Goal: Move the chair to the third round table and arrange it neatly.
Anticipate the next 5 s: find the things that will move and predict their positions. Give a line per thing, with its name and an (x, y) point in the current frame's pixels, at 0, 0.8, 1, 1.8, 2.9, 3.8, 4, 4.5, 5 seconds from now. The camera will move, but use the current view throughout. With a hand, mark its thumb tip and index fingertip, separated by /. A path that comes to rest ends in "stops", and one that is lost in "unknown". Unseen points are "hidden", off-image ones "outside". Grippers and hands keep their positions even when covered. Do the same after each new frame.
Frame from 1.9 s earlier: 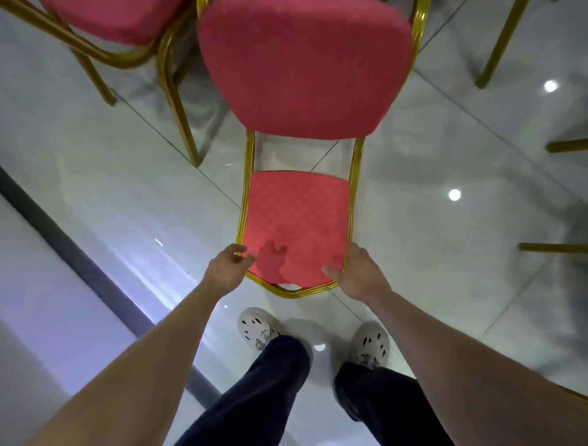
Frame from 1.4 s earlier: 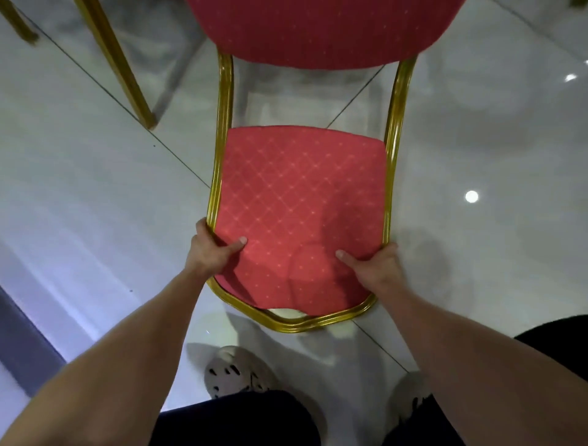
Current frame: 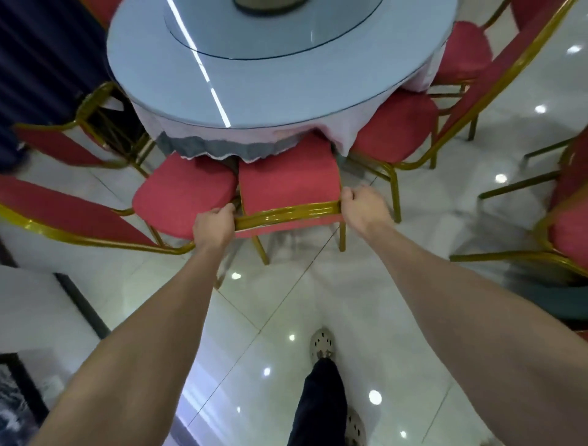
red chair with gold frame: (289, 193) (286, 185) (270, 192) stops
red chair with gold frame: (92, 138) (92, 138) (92, 138) (92, 138) (92, 138) (92, 138) (94, 132) (100, 144) (71, 111)
left hand: (230, 208)/(234, 226) (216, 153)/(218, 172) (180, 168)/(181, 173) outside outside outside (11, 127)/(16, 132) (30, 143)/(36, 145) outside
right hand: (352, 190)/(349, 209) (323, 135)/(322, 147) (238, 118)/(248, 139) outside outside outside/(5, 117) (10, 120)/(26, 129) (25, 130)/(27, 134) outside/(0, 106)

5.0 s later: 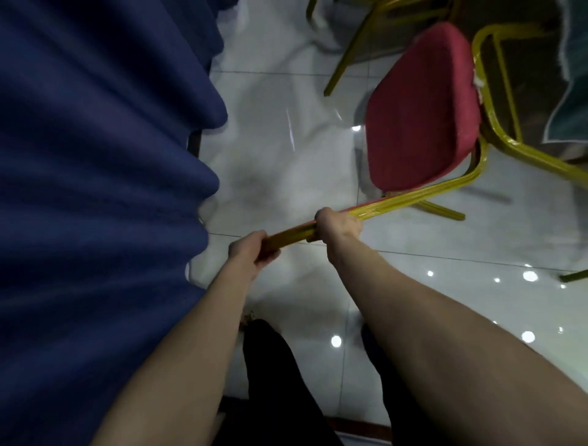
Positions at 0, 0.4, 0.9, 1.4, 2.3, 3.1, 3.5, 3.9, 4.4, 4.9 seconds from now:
red chair with gold frame: (409, 161) (462, 129) (546, 105) outside outside outside (584, 115) stops
left hand: (269, 236)/(267, 242) (318, 219)/(310, 176) (523, 72)/(519, 56) outside outside outside outside outside outside outside
right hand: (324, 217)/(330, 229) (476, 145)/(447, 153) outside outside outside outside outside outside unknown

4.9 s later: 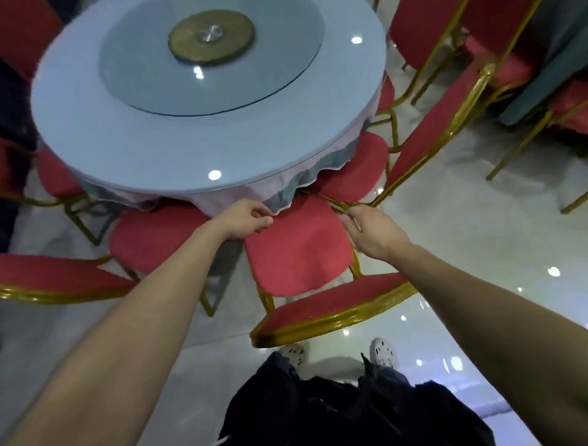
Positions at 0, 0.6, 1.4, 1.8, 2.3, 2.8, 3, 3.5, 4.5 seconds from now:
red chair with gold frame: (395, 156) (395, 156) (395, 156) (395, 156) (386, 142) (383, 146) (384, 141) (397, 120) (416, 125)
red chair with gold frame: (312, 276) (314, 266) (292, 244) (294, 254) stops
left hand: (270, 222)/(270, 218) (331, 343)/(317, 317) (280, 292)/(276, 278) (347, 210)/(329, 205) (445, 148)/(413, 144) (438, 130)/(436, 128) (440, 123)/(438, 123) (459, 88)/(459, 85) (486, 115)/(468, 109)
right hand: (343, 215)/(351, 227) (379, 320)/(380, 296) (345, 272)/(341, 246) (407, 162)/(421, 178) (471, 83)/(453, 74) (481, 68)/(473, 67) (476, 64)/(469, 61) (489, 40)/(483, 38) (526, 46)/(504, 53)

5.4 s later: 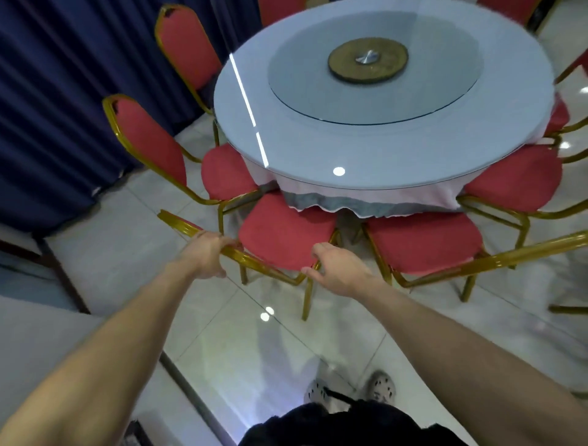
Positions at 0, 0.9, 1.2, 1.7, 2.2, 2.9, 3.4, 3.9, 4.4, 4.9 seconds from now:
red chair with gold frame: (441, 253) (441, 253) (441, 253) (470, 248) (515, 246) (466, 245) hidden hidden hidden hidden
left hand: (228, 276)/(236, 245) (203, 250)/(212, 247) (255, 259)/(253, 244) (462, 276)/(447, 247) (516, 265)/(506, 256) (239, 260)/(239, 254) (92, 224)/(93, 215) (37, 137)/(42, 130) (63, 76)/(71, 72) (106, 31)/(111, 32)
right hand: (303, 267)/(315, 258) (254, 280)/(266, 278) (333, 279)/(342, 269) (566, 259)/outside outside (305, 240)/(305, 218) (150, 195)/(162, 181) (79, 115)/(97, 105) (96, 75)/(111, 73) (130, 44)/(145, 45)

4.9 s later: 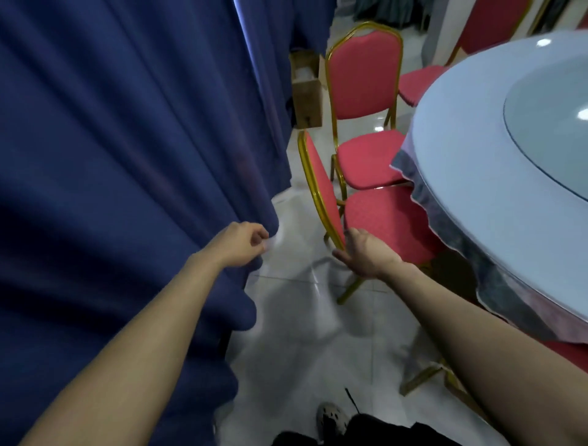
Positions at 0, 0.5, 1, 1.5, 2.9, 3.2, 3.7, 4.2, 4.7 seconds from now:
red chair with gold frame: (363, 216) (349, 193) (353, 202) (357, 204) (366, 213) stops
left hand: (266, 247)/(267, 239) (285, 152)/(306, 133) (306, 154)/(313, 158) (306, 156)/(314, 159) (318, 129)/(340, 128) (339, 74)/(347, 73) (367, 27)/(370, 34) (388, 38)/(390, 47) (383, 46)/(387, 49)
right hand: (335, 251)/(349, 237) (291, 167)/(311, 174) (302, 165)/(313, 171) (309, 167)/(314, 180) (326, 113)/(339, 128) (336, 85)/(350, 95) (354, 53)/(363, 60) (376, 47)/(375, 57) (357, 40)/(356, 48)

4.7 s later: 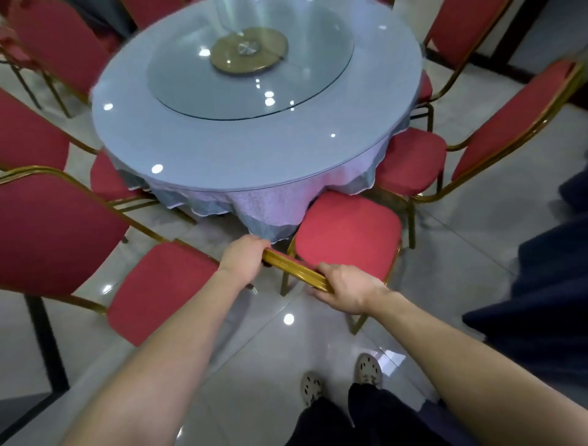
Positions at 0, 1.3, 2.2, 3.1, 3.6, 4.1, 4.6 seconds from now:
red chair with gold frame: (335, 253) (334, 256) (311, 257) stops
red chair with gold frame: (110, 267) (110, 267) (110, 267) (114, 267) (117, 265) (120, 269) (138, 272)
left hand: (266, 260)/(270, 248) (321, 304)/(305, 302) (98, 325)/(96, 307) outside (3, 175)/(25, 158) (13, 189)/(26, 196) outside
right hand: (308, 289)/(321, 281) (383, 288)/(399, 273) (174, 292)/(181, 268) outside outside/(15, 194) outside (3, 327)/(19, 313)

